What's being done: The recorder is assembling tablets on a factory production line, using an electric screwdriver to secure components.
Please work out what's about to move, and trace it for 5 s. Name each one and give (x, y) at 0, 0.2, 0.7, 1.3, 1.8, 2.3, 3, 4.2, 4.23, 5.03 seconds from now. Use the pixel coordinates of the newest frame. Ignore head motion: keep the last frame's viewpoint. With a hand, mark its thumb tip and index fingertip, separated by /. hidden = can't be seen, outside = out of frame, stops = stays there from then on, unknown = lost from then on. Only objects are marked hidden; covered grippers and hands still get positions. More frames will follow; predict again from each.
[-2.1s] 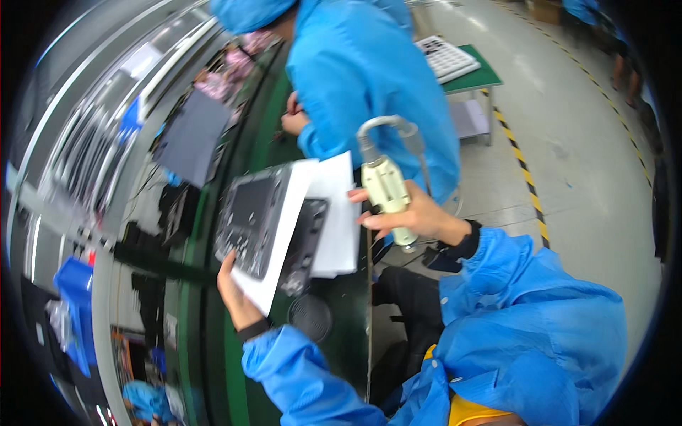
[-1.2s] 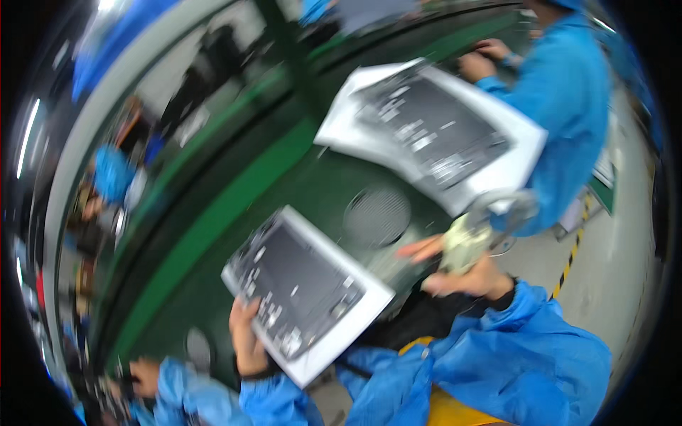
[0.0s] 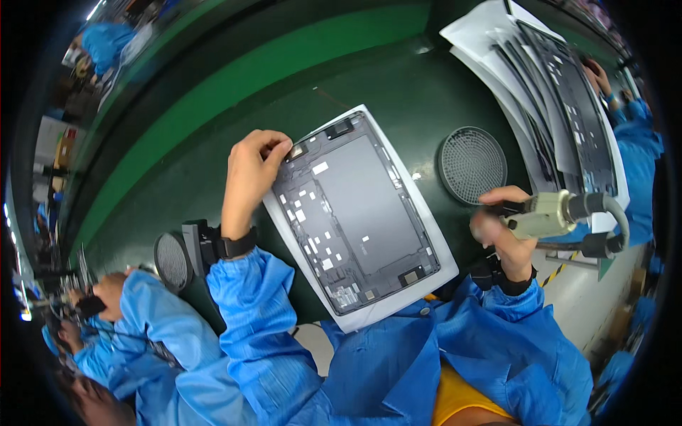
cream electric screwdriver: (543, 214) (581, 181) (558, 93) (522, 87) (515, 86) (435, 33) (306, 64) (593, 193) (596, 192) (490, 45)
gray tablet housing on white sheet: (354, 211) (343, 214) (348, 210) (357, 215) (358, 215) (352, 221) (342, 232) (373, 228) (374, 225) (357, 217)
left hand: (286, 144)/(282, 140) (276, 170)/(271, 155) (277, 166)/(273, 152) (287, 170)/(280, 155) (289, 169)/(283, 155) (290, 170)/(281, 160) (295, 170)/(285, 160) (411, 117)/(395, 117) (411, 117)/(395, 117) (284, 147)/(277, 141)
right hand: (483, 225)/(484, 198) (562, 185)/(538, 155) (508, 88)/(486, 80) (465, 86)/(453, 81) (462, 85)/(453, 85) (384, 40)/(351, 39) (264, 97)/(265, 97) (561, 180)/(564, 151) (560, 181)/(562, 153) (452, 35)/(422, 39)

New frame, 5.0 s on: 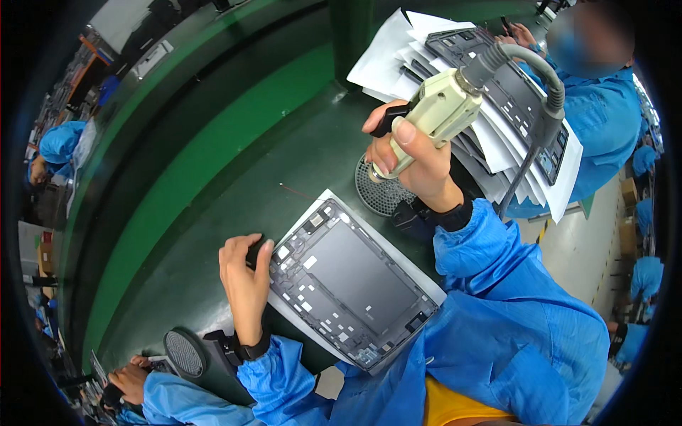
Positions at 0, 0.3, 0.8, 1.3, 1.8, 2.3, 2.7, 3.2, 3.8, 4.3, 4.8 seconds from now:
cream electric screwdriver: (436, 115) (426, 121) (420, 120) (421, 119) (401, 130) (265, 210) (255, 227) (239, 236) (507, 237) (502, 258) (502, 253)
gray tablet housing on white sheet: (350, 283) (349, 277) (345, 272) (342, 273) (332, 289) (341, 298) (345, 296) (339, 309) (343, 280) (194, 154) (182, 163)
left hand: (267, 243)/(258, 238) (295, 257)/(284, 241) (288, 257)/(278, 243) (280, 260)/(273, 248) (280, 269)/(270, 250) (289, 266)/(273, 249) (289, 265)/(272, 248) (280, 270)/(260, 254) (331, 346)/(346, 342) (170, 192)/(181, 192) (154, 195)/(149, 195)
right hand: (399, 121)/(368, 121) (390, 128)/(364, 134) (385, 124)/(361, 135) (387, 124)/(363, 134) (404, 109)/(341, 135) (245, 220)/(237, 228) (237, 237)/(234, 238) (226, 263)/(219, 246) (502, 254)/(464, 247) (491, 277)/(468, 270) (487, 268)/(468, 258)

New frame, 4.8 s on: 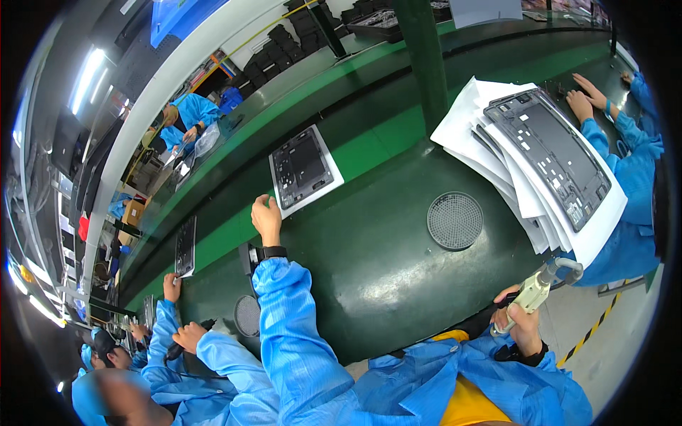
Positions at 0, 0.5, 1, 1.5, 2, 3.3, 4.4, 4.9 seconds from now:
cream electric screwdriver: (530, 297) (535, 314) (608, 262) (597, 231) (588, 252) (535, 254) (554, 263) (554, 279)
gray tablet housing on white sheet: (549, 154) (549, 154) (561, 159) (553, 155) (527, 135) (399, 294) (409, 296) (410, 292)
left hand: (274, 197)/(270, 196) (487, 160)/(482, 177) (521, 160)/(514, 182) (524, 154)/(519, 164) (528, 140)/(531, 135) (372, 322)/(368, 311) (344, 255)/(347, 247) (349, 251)/(346, 240)
right hand: (511, 307)/(501, 298) (511, 314)/(516, 301) (597, 258)/(597, 240) (584, 242)/(585, 214) (574, 268)/(578, 232) (510, 258)/(496, 207) (531, 260)/(526, 246) (531, 269)/(528, 252)

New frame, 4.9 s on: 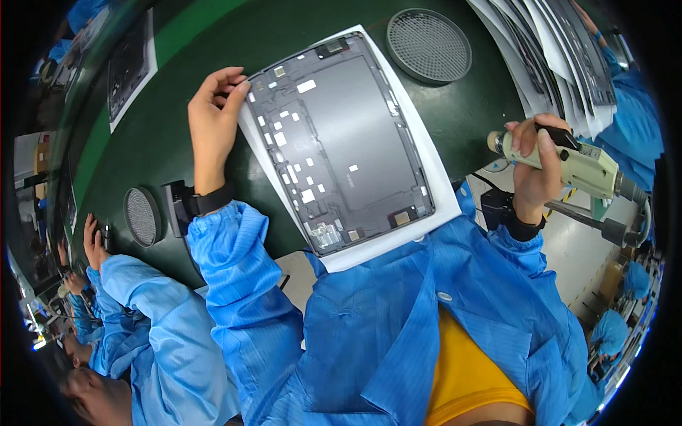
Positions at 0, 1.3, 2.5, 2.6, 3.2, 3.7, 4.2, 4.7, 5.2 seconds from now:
cream electric screwdriver: (573, 165) (558, 168) (472, 195) (473, 200) (492, 206) (524, 209) (530, 208) (537, 206) (544, 224)
gray tablet housing on white sheet: (339, 144) (327, 155) (330, 160) (330, 165) (272, 161) outside outside (576, 57) (576, 57)
left hand: (243, 87)/(239, 72) (320, 64)/(306, 55) (291, 196)/(285, 214) (295, 204)/(290, 221) (221, 221)/(207, 187) unknown
right hand: (543, 138)/(537, 114) (514, 138)/(515, 127) (445, 222)/(440, 175) (450, 225)/(443, 180) (476, 250)/(459, 195) (510, 248)/(500, 210) (514, 236)/(511, 201) (519, 231)/(518, 201) (528, 246)/(530, 216)

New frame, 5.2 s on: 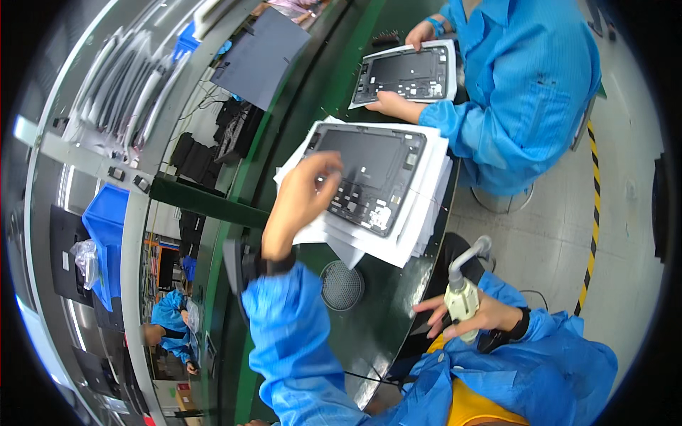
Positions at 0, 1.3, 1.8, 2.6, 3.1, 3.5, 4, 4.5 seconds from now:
cream electric screwdriver: (462, 302) (424, 212) (425, 198) (451, 208) (444, 276) (384, 309) (372, 303) (283, 305)
gray tablet housing on white sheet: (364, 174) (345, 176) (342, 171) (308, 209) (332, 361) (352, 353) (350, 355) (359, 349)
left hand: (336, 180)/(338, 169) (362, 239)/(366, 226) (300, 210)/(332, 208) (262, 251)/(266, 230) (325, 393)/(318, 381) (355, 384)/(356, 377) (363, 417)/(364, 421) (305, 355)/(298, 351)
right hand: (448, 336)/(432, 320) (403, 246)/(388, 198) (405, 234)/(386, 187) (429, 247)/(413, 226) (417, 310)/(403, 292) (372, 320)/(361, 305) (363, 308)/(355, 288) (279, 302)/(276, 299)

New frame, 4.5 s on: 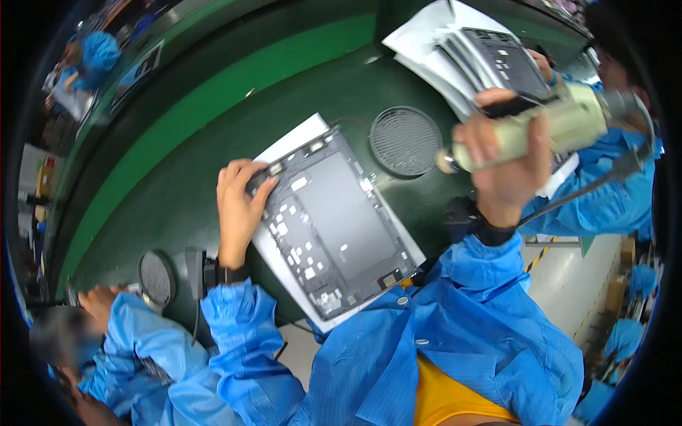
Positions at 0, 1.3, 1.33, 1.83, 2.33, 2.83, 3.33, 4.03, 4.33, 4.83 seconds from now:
cream electric screwdriver: (541, 128) (443, 71) (451, 69) (315, 74) (298, 89) (284, 95) (442, 71) (435, 78) (430, 77) (310, 75)
gray tablet housing on white sheet: (332, 222) (338, 226) (340, 227) (351, 233) (355, 236) (353, 237) (340, 226) (338, 226) (338, 224) (349, 233)
left hand: (270, 181)/(263, 168) (277, 184)/(269, 171) (280, 183)/(272, 170) (285, 177)/(275, 169) (284, 178)/(275, 171) (285, 176)/(275, 170) (280, 182)/(287, 167) (270, 188)/(286, 170) (271, 189)/(275, 165) (283, 191)/(269, 170)
right hand: (537, 117)/(479, 92) (424, 60)/(389, 69) (437, 58)/(397, 65) (296, 73)/(272, 98) (273, 94)/(264, 113) (249, 118)/(255, 127) (424, 59)/(394, 69) (413, 67)/(386, 78) (409, 68)/(393, 80) (293, 71)/(266, 98)

